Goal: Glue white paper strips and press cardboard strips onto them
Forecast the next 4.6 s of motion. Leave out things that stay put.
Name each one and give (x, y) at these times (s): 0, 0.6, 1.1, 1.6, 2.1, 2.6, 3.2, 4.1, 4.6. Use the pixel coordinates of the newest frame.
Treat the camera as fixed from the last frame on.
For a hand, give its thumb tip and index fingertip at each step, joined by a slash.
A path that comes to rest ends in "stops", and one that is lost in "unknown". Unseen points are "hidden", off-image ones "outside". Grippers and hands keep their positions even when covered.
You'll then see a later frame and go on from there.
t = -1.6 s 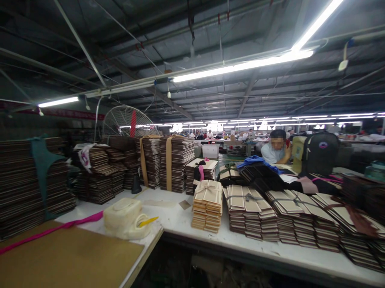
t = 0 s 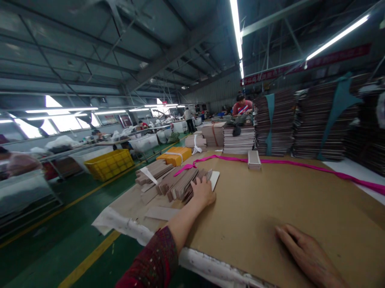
bunch of brown cardboard strips: (210, 181) (217, 180) (203, 176) (191, 176) (189, 178) (184, 179) (237, 198) (242, 214) (250, 214)
left hand: (216, 193)/(211, 183) (213, 194)/(213, 181) (201, 186)/(202, 179) (203, 193)/(202, 185) (199, 190)/(201, 190) (195, 189)/(201, 188) (226, 205)/(227, 193) (256, 214)/(253, 211) (269, 234)/(259, 208)
right hand: (276, 229)/(281, 243) (277, 230)/(284, 245) (229, 202)/(231, 206) (204, 178)/(202, 185) (202, 181)/(204, 184) unknown

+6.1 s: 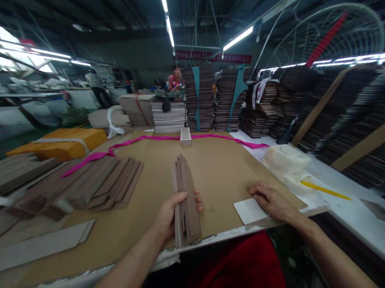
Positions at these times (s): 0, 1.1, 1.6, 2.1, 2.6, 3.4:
bunch of brown cardboard strips: (185, 202) (190, 204) (189, 209) (185, 200) (185, 201) (187, 206)
white-faced cardboard strip: hidden hidden (195, 204) (237, 168) (244, 186) (247, 186)
left hand: (189, 194)/(197, 194) (195, 203)/(200, 195) (198, 209)/(202, 192) (192, 197)/(196, 193) (192, 197)/(196, 193) (195, 203)/(195, 186)
right hand: (255, 196)/(251, 197) (237, 194)/(233, 193) (195, 192)/(199, 189) (236, 164)/(227, 165) (240, 179)/(232, 181) (186, 190)/(191, 183)

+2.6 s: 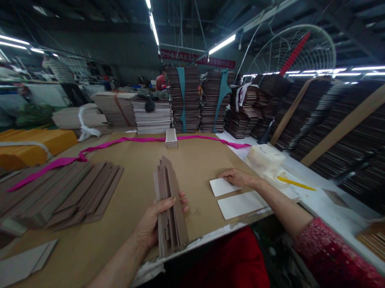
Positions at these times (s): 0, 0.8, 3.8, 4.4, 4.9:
white-faced cardboard strip: hidden (175, 205) (219, 173) stops
white-faced cardboard strip: hidden hidden (223, 152) (211, 162) (209, 165)
left hand: (176, 201)/(181, 196) (178, 208)/(179, 190) (173, 198)/(173, 190) (172, 197)/(174, 190) (173, 197)/(175, 193)
right hand: (225, 178)/(218, 181) (169, 194)/(175, 187) (219, 146)/(214, 145) (204, 158)/(205, 159) (201, 160)/(203, 161)

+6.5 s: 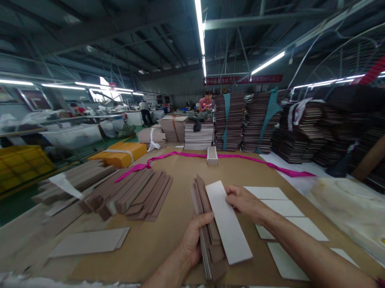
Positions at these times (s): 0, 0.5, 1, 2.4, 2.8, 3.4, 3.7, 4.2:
bunch of brown cardboard strips: (206, 228) (207, 222) (206, 221) (205, 218) (204, 214) (206, 219) (208, 228) (171, 235)
white-faced cardboard strip: (229, 222) (243, 195) (251, 179) (256, 182) stops
white-faced cardboard strip: hidden hidden hidden (241, 163) (245, 169) (250, 174) stops
white-faced cardboard strip: hidden hidden hidden hidden hidden hidden (213, 221) (225, 210)
left hand: (214, 215)/(220, 214) (212, 214)/(217, 214) (213, 213)/(216, 214) (213, 213)/(214, 209) (212, 212)/(212, 206) (214, 213)/(212, 207) (217, 216)/(216, 212) (173, 212)/(177, 210)

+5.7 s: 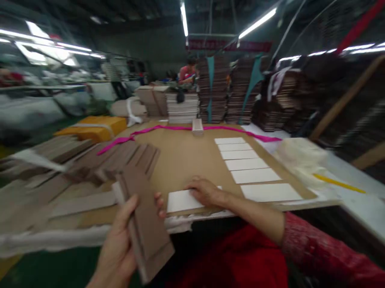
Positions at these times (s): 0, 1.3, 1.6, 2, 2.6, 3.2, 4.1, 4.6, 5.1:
bunch of brown cardboard strips: (143, 221) (161, 233) (163, 233) (154, 236) (133, 238) (155, 227) (132, 243) (142, 234) (153, 227)
white-faced cardboard strip: (194, 198) (171, 210) stops
white-faced cardboard strip: hidden (143, 224) (142, 231) (155, 220) (187, 183) (167, 189) stops
white-faced cardboard strip: hidden hidden hidden hidden hidden (154, 214) (192, 169) (189, 171) (181, 172)
left hand: (141, 202)/(153, 198) (172, 214)/(170, 199) (170, 213)/(170, 202) (161, 214)/(168, 207) (141, 212)/(140, 202) (169, 211)/(163, 198) (137, 217)/(147, 214) (145, 208)/(153, 209) (163, 210)/(161, 193)
right hand: (190, 193)/(182, 195) (163, 204)/(166, 199) (162, 205)/(167, 201) (172, 192)/(173, 198) (186, 176)/(184, 184) (155, 197)/(157, 195) (189, 165)/(182, 166) (188, 167)/(185, 170) (147, 203)/(152, 191)

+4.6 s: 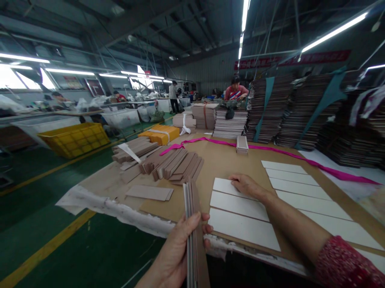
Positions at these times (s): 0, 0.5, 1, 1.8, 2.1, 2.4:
bunch of brown cardboard strips: (195, 236) (206, 234) (200, 236) (191, 222) (192, 224) (201, 222)
white-faced cardboard strip: hidden (210, 225) (221, 233) (236, 174) stops
left hand: (200, 212)/(204, 215) (219, 221)/(213, 203) (209, 215)/(211, 210) (199, 212)/(197, 204) (202, 210)/(197, 204) (212, 209)/(204, 199)
right hand: (234, 183)/(230, 186) (206, 209)/(205, 197) (218, 197)/(216, 198) (221, 167)/(224, 170) (220, 169)/(222, 174) (205, 194)/(199, 190)

